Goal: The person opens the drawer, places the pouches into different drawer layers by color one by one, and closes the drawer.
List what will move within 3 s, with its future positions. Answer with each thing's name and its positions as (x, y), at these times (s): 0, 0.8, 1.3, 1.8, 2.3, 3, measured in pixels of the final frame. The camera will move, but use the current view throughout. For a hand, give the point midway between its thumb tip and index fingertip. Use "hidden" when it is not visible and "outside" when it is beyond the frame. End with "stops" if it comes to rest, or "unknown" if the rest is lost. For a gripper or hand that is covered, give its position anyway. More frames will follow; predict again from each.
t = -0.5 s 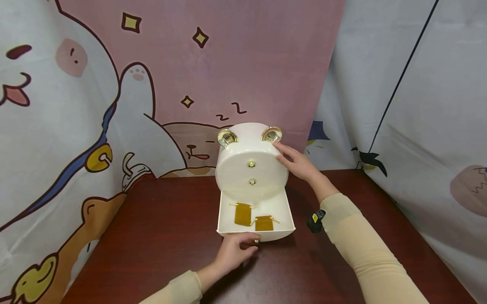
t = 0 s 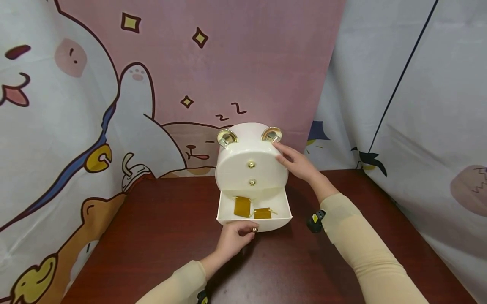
white drawer with gold knob: (254, 214) (254, 204) (254, 201) (254, 199) (254, 198) (253, 194)
left hand: (261, 232) (262, 215) (261, 209) (261, 206) (261, 202) (260, 199)

